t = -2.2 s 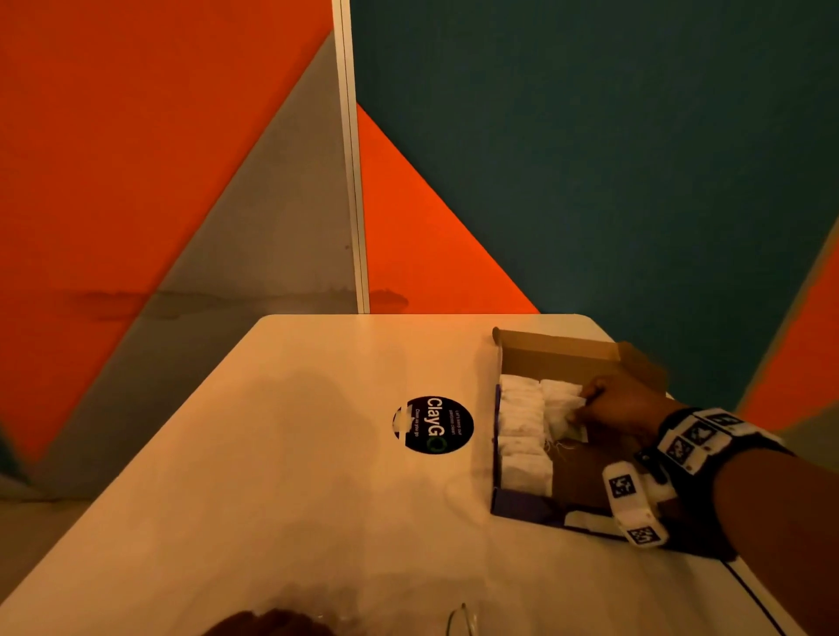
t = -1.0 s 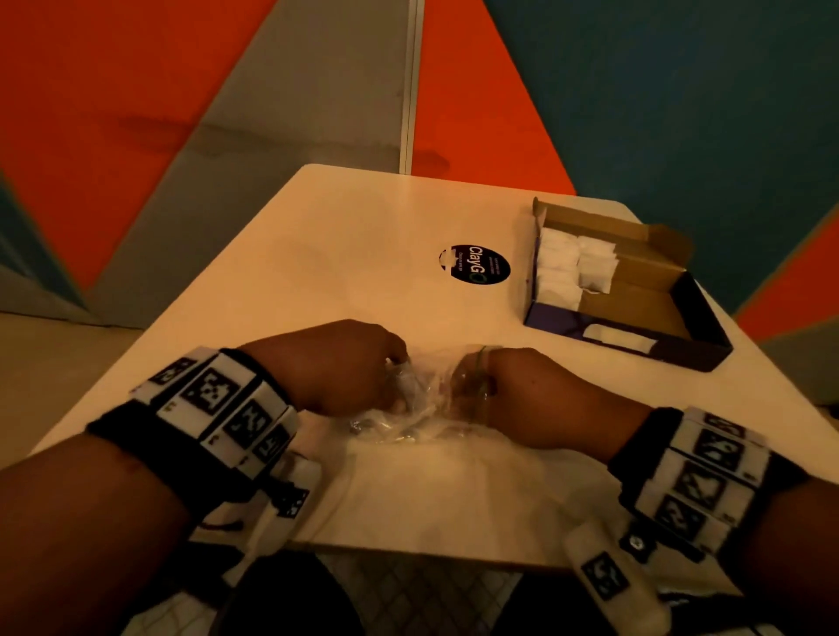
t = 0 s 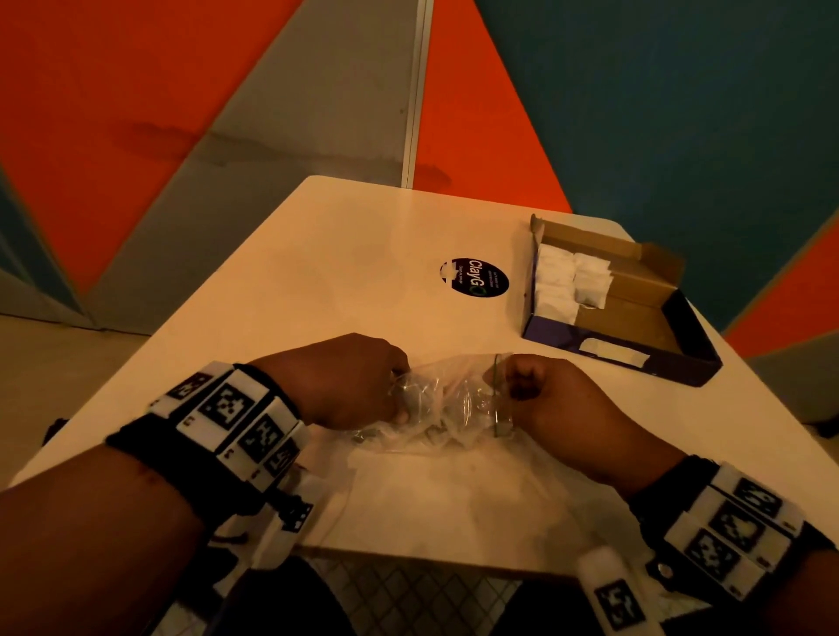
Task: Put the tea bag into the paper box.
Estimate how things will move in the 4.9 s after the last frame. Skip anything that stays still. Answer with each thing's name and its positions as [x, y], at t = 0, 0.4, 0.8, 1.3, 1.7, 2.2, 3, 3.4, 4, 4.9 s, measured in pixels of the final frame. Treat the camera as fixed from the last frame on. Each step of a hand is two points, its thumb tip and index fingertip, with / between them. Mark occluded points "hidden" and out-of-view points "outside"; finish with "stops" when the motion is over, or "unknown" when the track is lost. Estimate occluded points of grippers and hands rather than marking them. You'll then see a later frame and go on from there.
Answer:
clear plastic zip bag: [435, 404] [446, 402] [467, 391] stops
white tea bag: [469, 404] [540, 374] [529, 359] [505, 334] [460, 282] [494, 320] [494, 312] [481, 325] [437, 328] [428, 322]
white tea bag: hidden hidden hidden hidden [537, 313] [525, 299] [542, 284] [545, 295] [551, 310] [545, 298]
left hand: [413, 416]/[407, 388] [407, 425]/[411, 378] [515, 361]/[511, 276] [505, 346]/[530, 304] [470, 276]/[495, 222] [514, 298]/[521, 286] [488, 296]/[495, 275] [494, 294]/[502, 293] [459, 302]/[462, 309] [445, 297]/[451, 302]
right hand: [483, 401]/[479, 383] [567, 356]/[552, 343] [545, 349]/[544, 333] [532, 320]/[522, 331] [542, 301]/[535, 312] [528, 298]/[516, 294] [551, 278]/[526, 268] [510, 306]/[484, 306] [538, 320]/[523, 319] [539, 288]/[525, 295]

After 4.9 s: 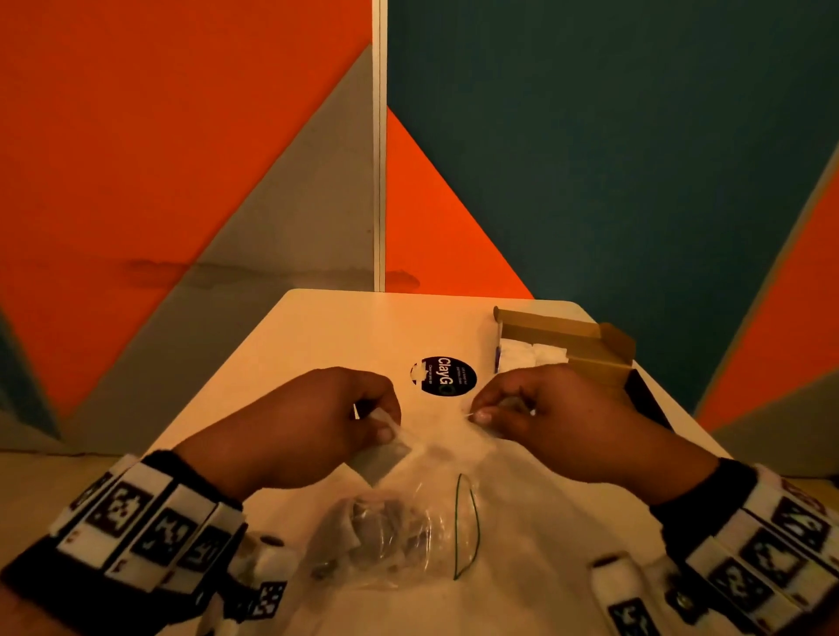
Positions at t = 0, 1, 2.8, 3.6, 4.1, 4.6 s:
white tea bag: [378, 452] [428, 427] hidden hidden [552, 381] [552, 381]
left hand: [392, 425]/[397, 431] [420, 413]/[420, 391] unknown
right hand: [475, 410]/[465, 415] [478, 419]/[498, 355] unknown

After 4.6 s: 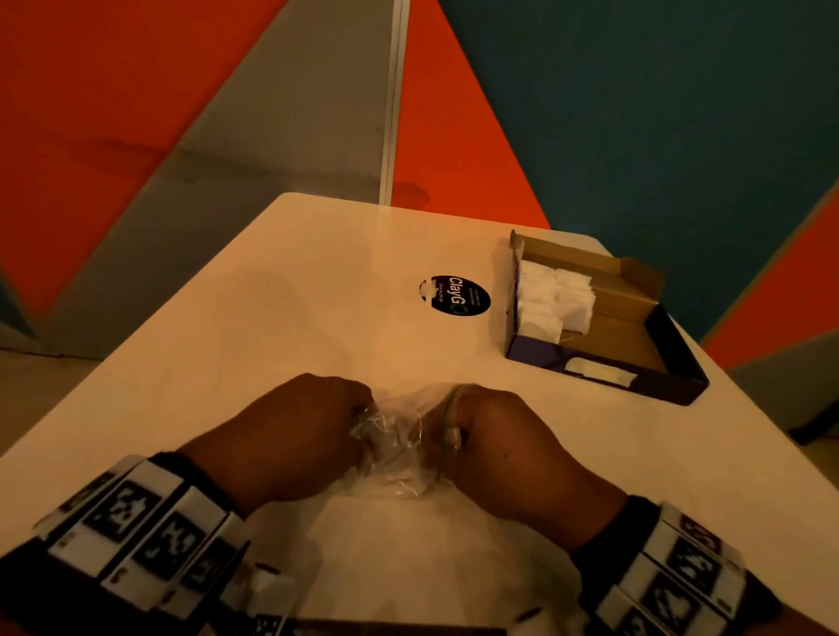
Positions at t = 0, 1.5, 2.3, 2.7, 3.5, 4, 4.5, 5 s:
clear plastic zip bag: [406, 443] [415, 428] [420, 437] stops
white tea bag: hidden [478, 413] [494, 356] [471, 311] [449, 361] [494, 358] [449, 313] [462, 331]
white tea bag: hidden hidden [515, 397] [511, 358] [532, 313] hidden hidden hidden
left hand: [370, 445]/[376, 427] [364, 442]/[365, 413] [530, 383]/[503, 297] [482, 344]/[491, 314] [426, 350]/[453, 341] [487, 350]/[523, 300] [440, 297]/[445, 296] [440, 327]/[452, 326]
right hand: [422, 447]/[415, 430] [504, 406]/[497, 374] [511, 346]/[523, 283] [521, 344]/[504, 337] [539, 310]/[530, 314] [505, 343]/[488, 337] [559, 354]/[543, 350] [578, 287]/[568, 237]

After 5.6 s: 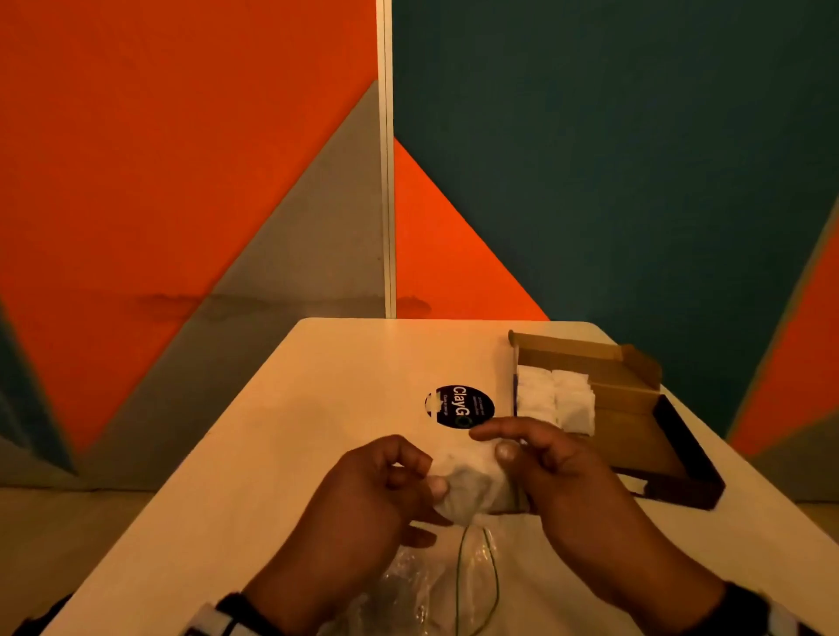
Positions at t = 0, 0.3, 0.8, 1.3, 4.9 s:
white tea bag: [460, 486] [463, 481] [447, 483] [400, 454] [578, 413]
white tea bag: [505, 488] [515, 505] [520, 526] [584, 490] hidden
left hand: [441, 481]/[430, 479] [441, 479]/[435, 476] [481, 489]/[472, 494] [426, 465]/[424, 469] unknown
right hand: [500, 440]/[472, 440] [509, 455]/[483, 472] [498, 485]/[494, 491] [565, 478]/[558, 477] unknown

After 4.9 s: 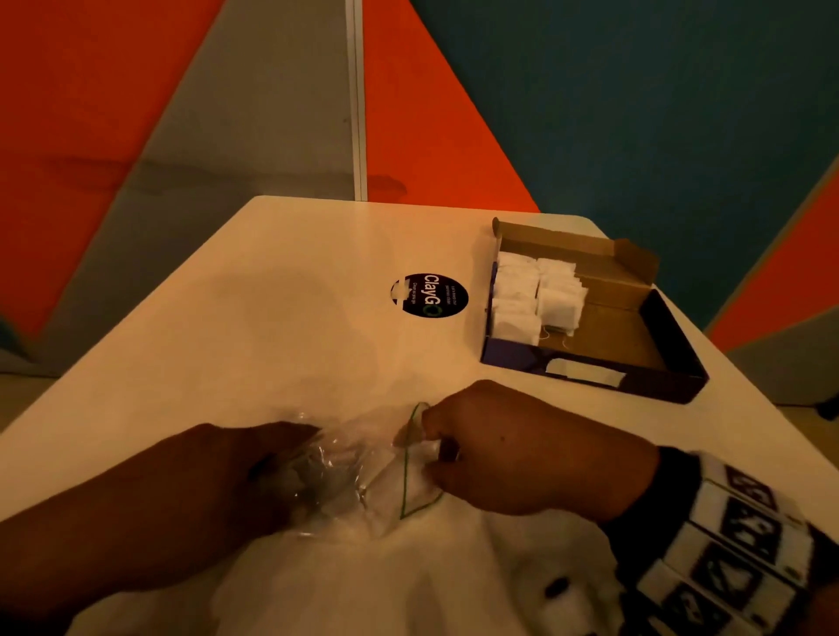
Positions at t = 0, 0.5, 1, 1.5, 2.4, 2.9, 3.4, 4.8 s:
clear plastic zip bag: hidden [346, 483] [353, 487] [360, 481] [372, 485] stops
white tea bag: hidden [386, 487] [414, 482] [463, 429] [444, 379] [408, 339] [435, 320] [429, 381]

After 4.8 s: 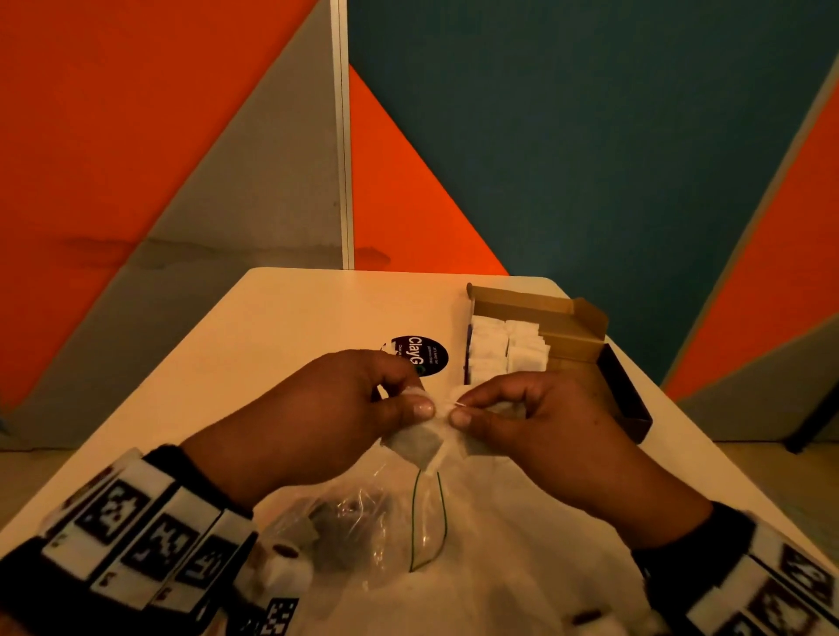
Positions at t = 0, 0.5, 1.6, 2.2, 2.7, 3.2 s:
white tea bag: [417, 437] [388, 417] [414, 426] [401, 432] [430, 393] [452, 417]
white tea bag: [477, 426] [528, 393] [468, 408] [483, 408] [458, 431] hidden
left hand: [437, 397]/[430, 413] [406, 377]/[403, 380] [415, 394]/[416, 391] [409, 393]/[411, 399] [414, 369]/[417, 365] [448, 393]/[449, 387]
right hand: [456, 414]/[457, 417] [505, 366]/[494, 367] [431, 410]/[419, 407] [454, 390]/[452, 394] [450, 431]/[429, 386] [449, 433]/[465, 377]

